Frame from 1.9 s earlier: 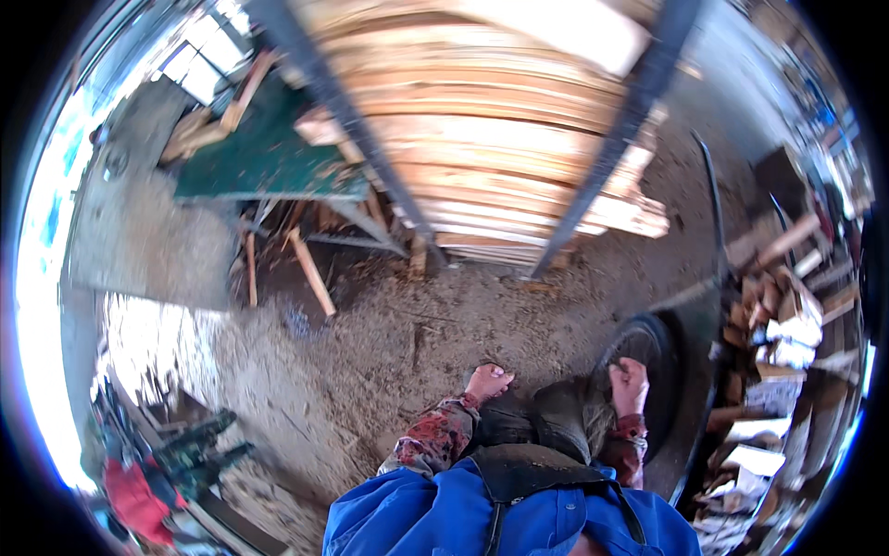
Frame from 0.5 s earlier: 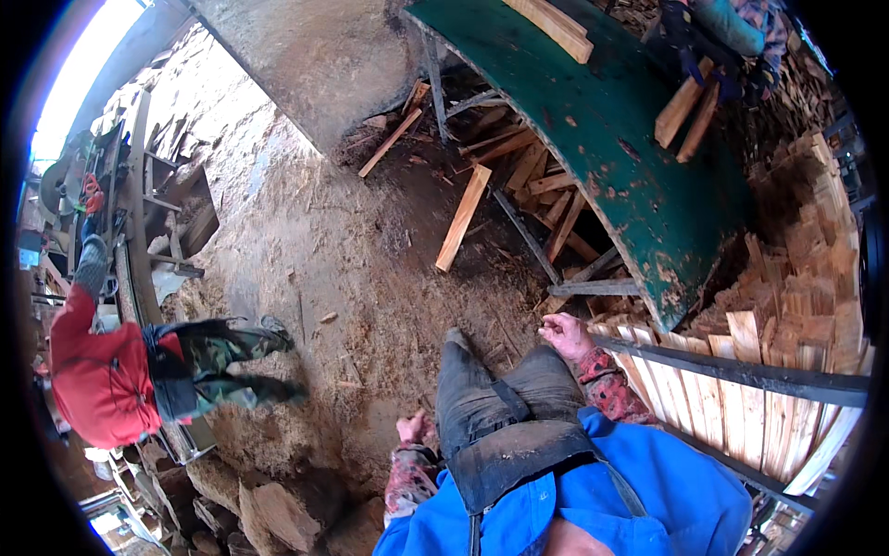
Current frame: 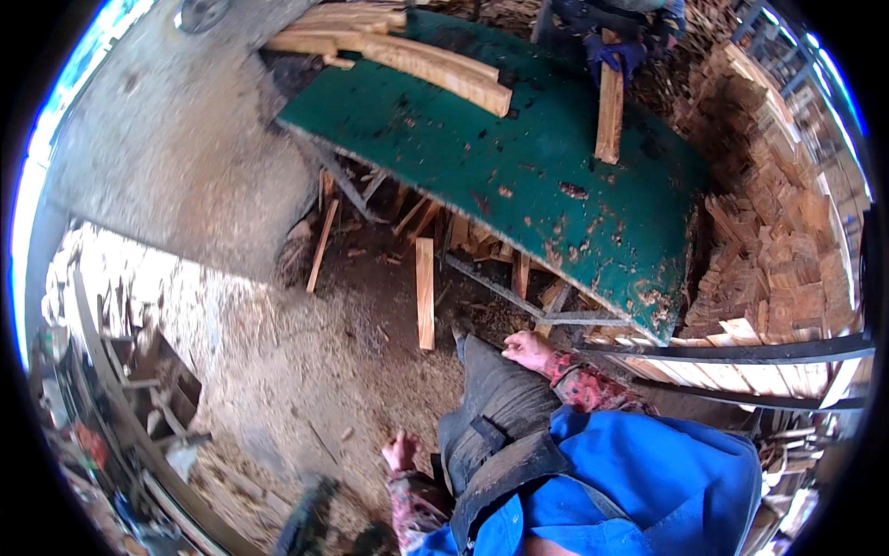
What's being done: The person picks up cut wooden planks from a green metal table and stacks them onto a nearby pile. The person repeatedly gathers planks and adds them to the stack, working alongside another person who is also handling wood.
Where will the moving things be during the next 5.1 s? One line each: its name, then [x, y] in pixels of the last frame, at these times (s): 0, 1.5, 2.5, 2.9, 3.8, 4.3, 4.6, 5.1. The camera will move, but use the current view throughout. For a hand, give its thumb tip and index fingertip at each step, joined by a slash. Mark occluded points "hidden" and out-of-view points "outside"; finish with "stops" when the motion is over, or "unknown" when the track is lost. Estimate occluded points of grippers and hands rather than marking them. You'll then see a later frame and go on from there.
thin pale wooden plank: hidden hidden hidden hidden [359, 58] [354, 74] [344, 78] [310, 106]
left hand: [401, 429]/[402, 436] [386, 371]/[387, 370] [328, 346]/[333, 345] [285, 340]/[290, 341] [292, 220]/[296, 223] [295, 154]/[299, 154] [302, 130]/[310, 132] [321, 117]/[325, 122]
right hand: [502, 354]/[506, 344] [430, 298]/[437, 301] [360, 358]/[365, 351] [337, 313]/[346, 308] [392, 77]/[398, 59] [394, 109]/[399, 109] [371, 127]/[375, 122] [330, 131]/[338, 117]

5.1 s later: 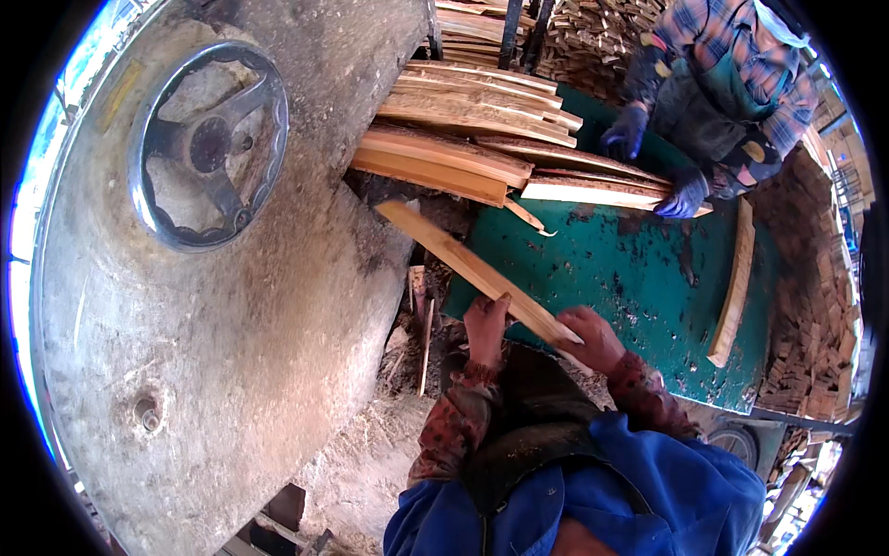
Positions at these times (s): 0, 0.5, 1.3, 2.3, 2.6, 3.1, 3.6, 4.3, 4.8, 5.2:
thin pale wooden plank: [479, 274] [490, 277] [516, 325] [520, 338] [519, 337] [516, 337] [517, 333] [510, 327] hidden hidden
light orange wooden plank: [428, 175] [420, 176] [521, 281] [529, 294] [530, 295] [525, 294] [528, 290] [519, 311] [530, 317] [536, 320]
reddish-brown bark plank: hidden hidden [681, 215] [681, 215] [681, 215] [672, 215] [688, 216] [540, 294] [553, 284] [554, 286]
pinkish-orange wooden plank: hidden hidden hidden hidden hidden [626, 185] [626, 185] [626, 185] [584, 186] [647, 221]
right hand: [558, 345]/[558, 319] [486, 212]/[475, 189] [584, 367]/[578, 344] [624, 305]/[629, 292] [639, 288]/[651, 271] [646, 259]/[674, 235] [676, 269]/[686, 246] [578, 264]/[580, 239] [628, 216]/[631, 206] [668, 236]/[676, 228]

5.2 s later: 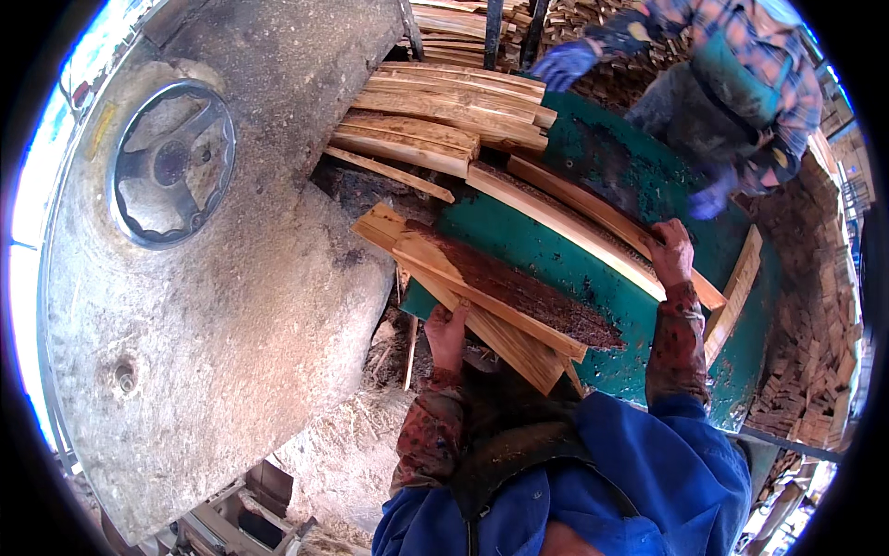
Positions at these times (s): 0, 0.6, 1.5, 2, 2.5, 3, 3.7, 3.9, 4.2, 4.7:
light orange wooden plank: [486, 322] [488, 329] [503, 343] [508, 347] [507, 351] [503, 354] [506, 352] stops
reddish-brown bark plank: [503, 289] [486, 302] [458, 262] [416, 251] [465, 262] [507, 277] [482, 267] hidden hidden hidden
pinkish-orange wooden plank: [611, 222] [519, 286] [444, 289] [415, 278] [488, 295] [509, 301] [505, 300] [492, 297] [469, 292] [489, 296]
yellow knotted wooden plank: [392, 174] [392, 174] [392, 174] [345, 190] [494, 229] [525, 242] [521, 248] [494, 226] [481, 237] [509, 241]
dark bark strip: hidden hidden hidden hidden hidden [572, 231] [583, 249] [497, 262] [485, 263] [494, 265]
right hand: [645, 239]/[655, 231] [602, 319]/[608, 309] [484, 253]/[485, 235] [415, 230]/[416, 193] [578, 311]/[579, 280] [607, 288]/[621, 260] [626, 309]/[636, 286] [555, 308]/[559, 276] [524, 308]/[526, 279] [523, 307]/[526, 279]

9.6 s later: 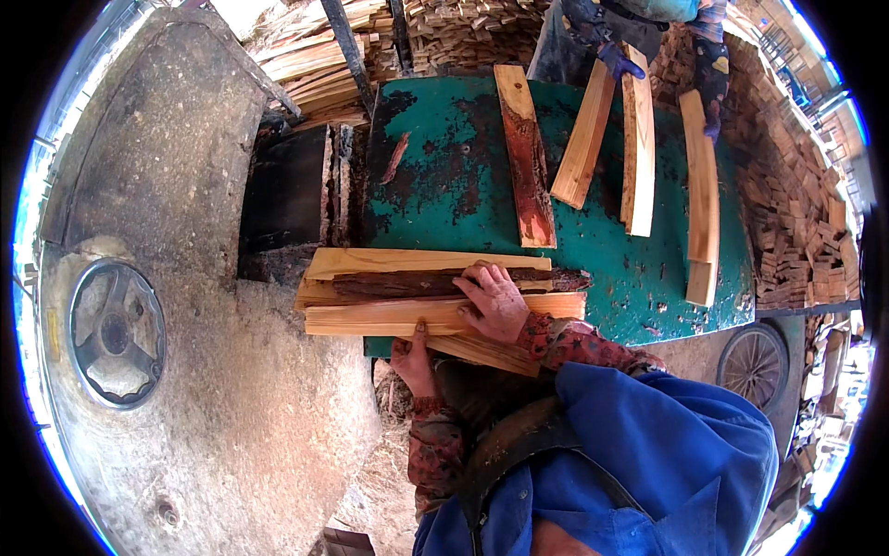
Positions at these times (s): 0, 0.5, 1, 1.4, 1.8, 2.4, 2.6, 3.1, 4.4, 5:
pinkish-orange wooden plank: [438, 317] [439, 317] [438, 316] [433, 311] [431, 310] [425, 309] [427, 307] [418, 314] [421, 314] [430, 312]
yellow knotted wooden plank: [428, 260] [428, 259] [427, 257] [421, 257] [418, 257] [416, 258] [418, 255] [405, 258] [380, 256] [386, 256]
left hand: [422, 326]/[409, 319] [421, 326]/[412, 323] [421, 324]/[414, 323] [424, 321]/[417, 321] [428, 320]/[421, 323] [425, 318]/[420, 321] [424, 319]/[421, 323] [391, 337]/[415, 322] [413, 315]/[417, 318] [414, 316]/[415, 315]
right hand: [467, 310]/[458, 280] [467, 310]/[458, 280] [465, 311]/[459, 280] [469, 308]/[460, 277] [470, 306]/[462, 277] [470, 305]/[462, 275] [470, 305]/[461, 275] [471, 295]/[465, 260] [409, 258]/[395, 228] [390, 235]/[370, 206]

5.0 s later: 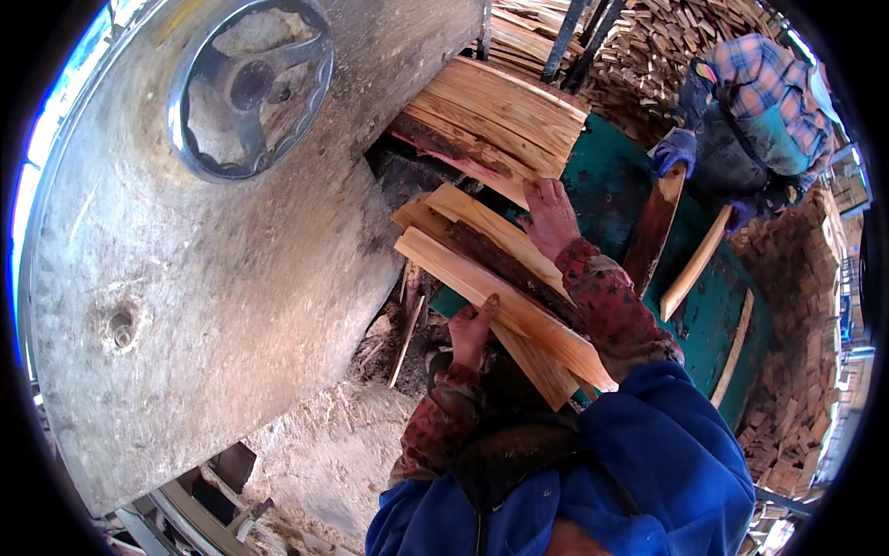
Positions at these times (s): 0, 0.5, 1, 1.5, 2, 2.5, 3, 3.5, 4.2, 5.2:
pinkish-orange wooden plank: [507, 303] [511, 304] [508, 302] [506, 301] [508, 309] [515, 340] [544, 363] [548, 366] stops
yellow knotted wooden plank: [503, 234] [511, 238] [503, 233] [505, 234] [547, 260] [533, 253] [531, 252] [472, 223] hidden hidden
dark bark strip: [511, 272] [517, 274] [512, 272] [511, 272] [529, 284] [546, 295] [545, 295] [539, 290] [532, 282] hidden
pink-edged bark slab: [461, 157] [461, 157] [467, 176] [481, 177] [533, 258] [540, 297] [565, 304] [524, 303] [513, 300] [514, 304]
grey-brown bark slab: hidden hidden [553, 94] [553, 94] [553, 94] [553, 94] [553, 94] [556, 259] [537, 243] [511, 252]
left hand: [494, 297]/[491, 297] [491, 296]/[489, 296] [491, 296]/[492, 301] [491, 296]/[489, 296] [474, 298]/[485, 301] [493, 304]/[486, 296] stops
right hand: [522, 219]/[526, 185] [538, 220]/[538, 193] [553, 246]/[552, 214] [534, 225]/[541, 202] [593, 322]/[591, 309] [571, 361]/[576, 341] [599, 346]/[608, 323] [585, 317]/[596, 283] [586, 309]/[598, 263] [562, 275]/[570, 256]

